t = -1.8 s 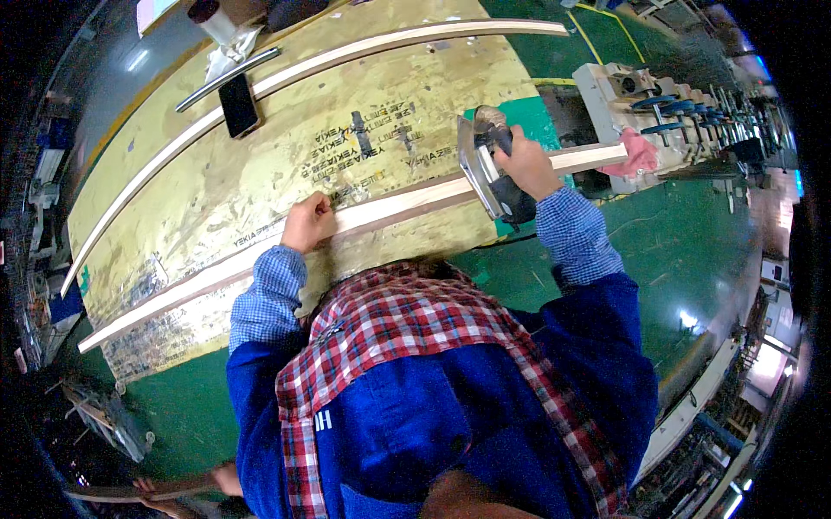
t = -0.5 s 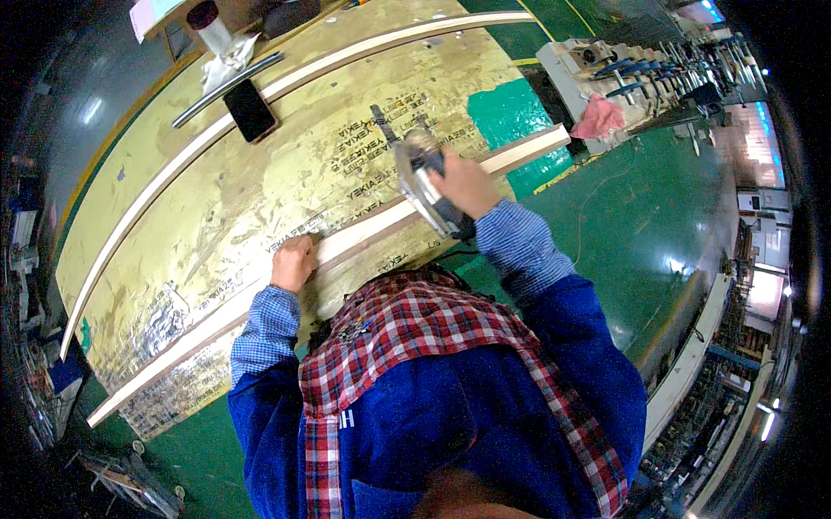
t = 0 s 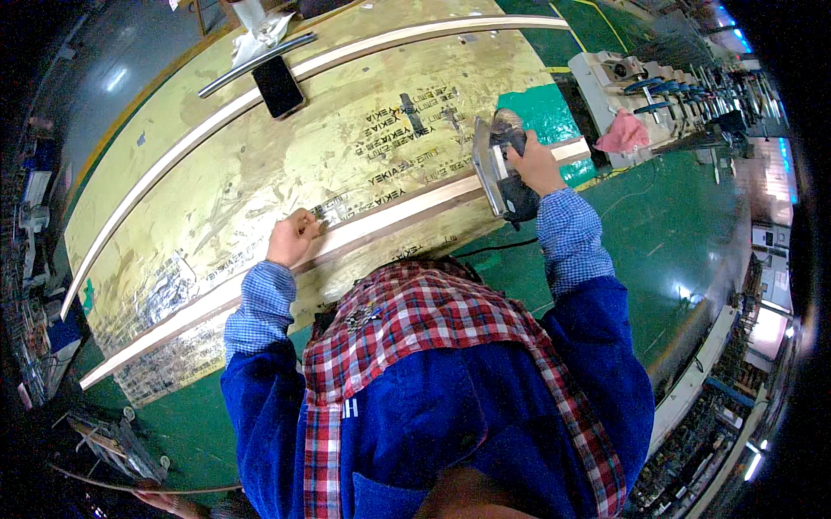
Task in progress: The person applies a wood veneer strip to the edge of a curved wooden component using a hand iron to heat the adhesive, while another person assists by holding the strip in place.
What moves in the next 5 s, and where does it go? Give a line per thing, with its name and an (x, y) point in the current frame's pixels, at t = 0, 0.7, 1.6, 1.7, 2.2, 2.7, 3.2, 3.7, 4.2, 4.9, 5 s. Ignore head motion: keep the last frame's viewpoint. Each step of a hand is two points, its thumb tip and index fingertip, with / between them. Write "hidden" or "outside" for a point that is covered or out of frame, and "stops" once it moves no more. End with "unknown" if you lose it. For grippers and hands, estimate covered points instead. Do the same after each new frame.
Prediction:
hand iron: (504, 169) (457, 177) (467, 172) (486, 167) (521, 163) (519, 161) (502, 165) (477, 169) (525, 157) (539, 161) (537, 161)
long wooden strip with brown veneer edge: (325, 244) (334, 239) (348, 232) (351, 228) (366, 225) (369, 219) (370, 216) (373, 214) (401, 210) (408, 209) (409, 209)
left hand: (318, 227)/(314, 221) (370, 220)/(372, 213) (388, 216)/(384, 198) (398, 210)/(394, 193) (404, 206)/(409, 199) (403, 201)/(403, 195) (400, 200)/(395, 197) (406, 201)/(407, 196) (431, 193)/(431, 182) (426, 200)/(431, 188) (427, 198)/(431, 190)
right hand: (508, 148)/(526, 137) (459, 163)/(477, 150) (467, 161)/(482, 146) (491, 153)/(508, 141) (528, 144)/(546, 138) (527, 142)/(545, 137) (506, 150)/(524, 143) (484, 159)/(502, 150) (528, 145)/(544, 138) (538, 150)/(548, 141) (538, 151)/(548, 140)

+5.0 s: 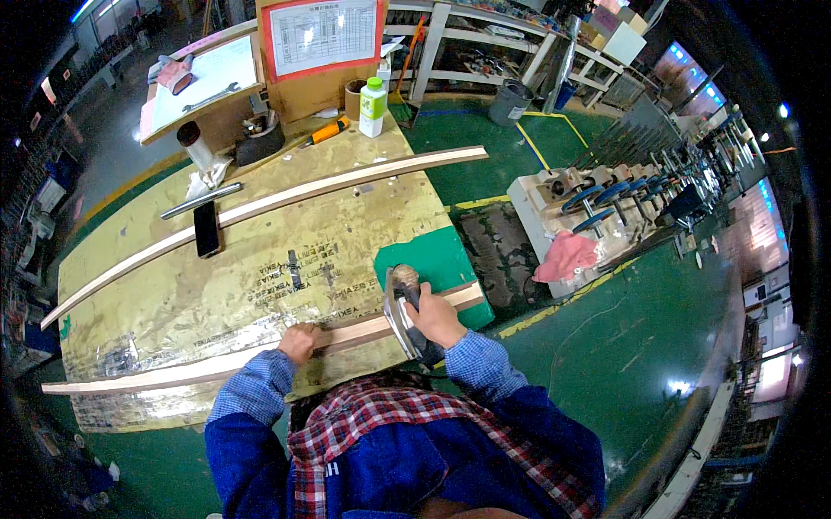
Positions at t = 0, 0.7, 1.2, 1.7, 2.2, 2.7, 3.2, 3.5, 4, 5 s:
hand iron: (408, 315) (388, 316) (380, 317) (443, 292) (443, 293) (444, 293) (439, 291) (411, 300) (419, 302) (358, 317)
long wooden strip with brown veneer edge: (275, 353) (258, 355) (256, 356) (267, 352) stops
left hand: (311, 344)/(314, 337) (323, 337)/(322, 330) (328, 337)/(328, 331) (327, 339)/(331, 331) (326, 338)/(324, 333) (378, 164)/(377, 152) (364, 326)/(363, 306) (359, 330)/(361, 323) (358, 330)/(365, 321) (309, 338)/(306, 331)
right hand: (407, 305)/(425, 293) (388, 311)/(405, 294) (381, 308)/(399, 294) (447, 284)/(469, 265) (449, 283)/(466, 270) (446, 282)/(468, 266) (439, 277)/(461, 270) (411, 284)/(434, 275) (422, 286)/(444, 279) (361, 316)/(374, 299)

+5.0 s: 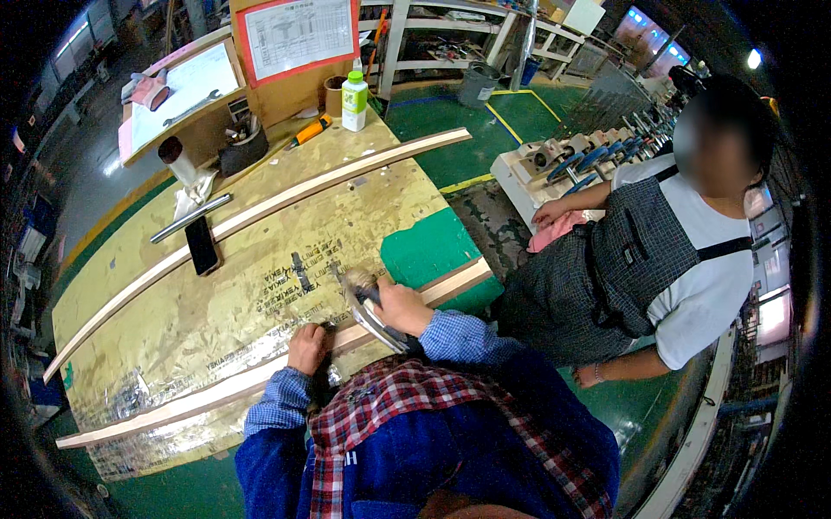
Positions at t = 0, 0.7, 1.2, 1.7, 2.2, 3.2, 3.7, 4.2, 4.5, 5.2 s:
hand iron: (373, 309) (404, 294) (453, 272) (461, 269) (461, 272) (407, 295) (421, 288) (464, 264) (477, 260) (476, 261)
long wooden strip with brown veneer edge: (287, 363) (286, 361) (289, 360) (289, 361) (283, 362) (289, 359) (293, 354) (307, 348) stops
left hand: (324, 341)/(321, 334) (365, 327)/(352, 311) (364, 327)/(367, 305) (334, 338)/(337, 325) (334, 341)/(334, 332) (336, 341)/(334, 335) (351, 334)/(346, 325) (362, 327)/(368, 315) (360, 327)/(363, 318) (355, 315)/(347, 309)
right hand: (375, 307)/(385, 289) (410, 289)/(420, 272) (460, 268)/(474, 254) (467, 262)/(480, 248) (469, 265)/(481, 250) (411, 288)/(421, 268) (426, 277)/(436, 258) (471, 256)/(484, 243) (484, 249)/(496, 238) (483, 251)/(496, 241)

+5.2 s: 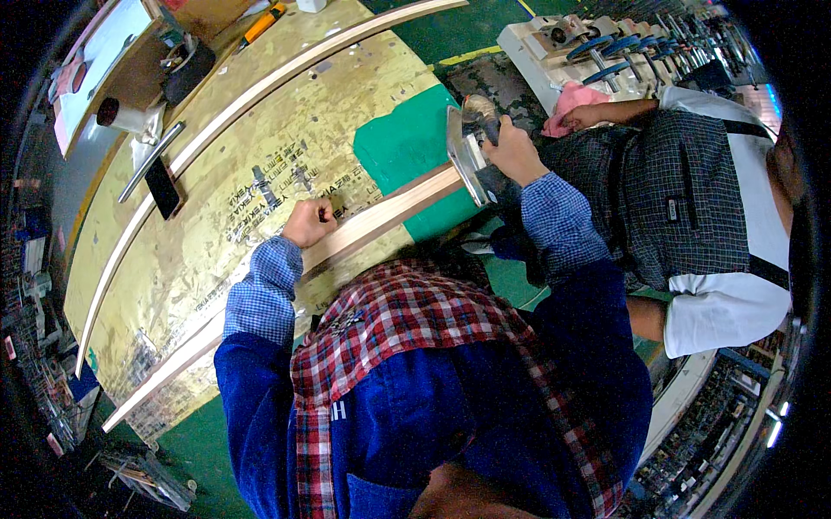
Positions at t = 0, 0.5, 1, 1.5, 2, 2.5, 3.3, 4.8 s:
hand iron: (475, 152) (481, 153) (470, 155) (448, 164) (428, 171) (479, 144) (496, 203) (485, 204)
long wooden strip with brown veneer edge: (287, 271) (292, 269) (285, 276) (288, 275) (287, 274) (299, 264) (308, 255) (315, 253)
left hand: (334, 223)/(324, 218) (383, 207)/(382, 195) (384, 212)/(394, 196) (382, 213)/(387, 202) (382, 216)/(385, 207) (392, 207)/(393, 193) (396, 191)/(397, 179) (418, 169)/(413, 168)
right hand: (483, 140)/(501, 128) (491, 145)/(507, 128) (479, 145)/(495, 131) (457, 157)/(472, 136) (434, 164)/(449, 143) (486, 133)/(503, 119) (510, 219)/(524, 205) (495, 220)/(514, 205)

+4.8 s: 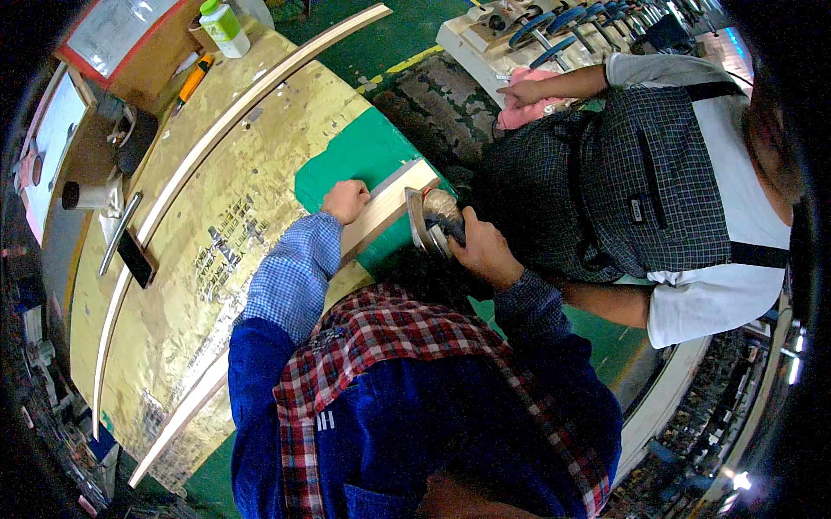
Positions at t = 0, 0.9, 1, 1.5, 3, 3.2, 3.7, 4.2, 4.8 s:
hand iron: (435, 224) (420, 234) (405, 236) (389, 243) (329, 246) (355, 225) (400, 201) (414, 182) (442, 157)
long wooden strip with brown veneer edge: (283, 298) (251, 332) (246, 336) (247, 337) (272, 302) (273, 297) (265, 295) stops
left hand: (367, 197)/(363, 196) (256, 331)/(242, 321) (252, 319)/(247, 319) (255, 340)/(238, 322) (262, 317)/(256, 303) (259, 314)/(254, 303) (258, 313)/(249, 304) stops
right hand: (448, 240)/(466, 219) (440, 247)/(455, 226) (427, 251)/(443, 225) (417, 265)/(431, 239) (338, 251)/(345, 224) (370, 232)/(384, 207) (414, 201)/(432, 193) (429, 175)/(446, 172) (454, 148)/(473, 140)

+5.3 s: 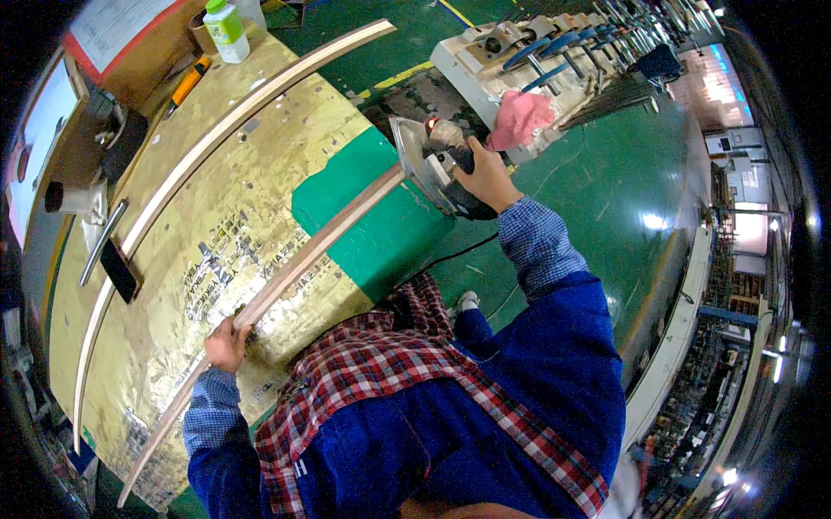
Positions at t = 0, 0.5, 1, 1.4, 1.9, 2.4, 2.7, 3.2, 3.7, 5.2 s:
hand iron: (439, 165) (413, 173) (406, 181) (455, 150) (432, 167) (324, 242) (302, 257) (426, 173) (410, 158) (411, 170)
long wooden strip with brown veneer edge: (251, 311) (246, 317) (247, 313) (243, 317) (248, 330) (242, 324) (244, 320) (252, 313) (246, 321) (247, 313)
right hand: (453, 167)/(466, 142) (441, 189)/(438, 158) (433, 205)/(426, 180) (465, 151)/(473, 126) (441, 156)/(441, 135) (341, 248)/(341, 215) (326, 278)/(325, 251) (435, 168)/(447, 149) (432, 165)/(430, 136) (437, 189)/(430, 161)

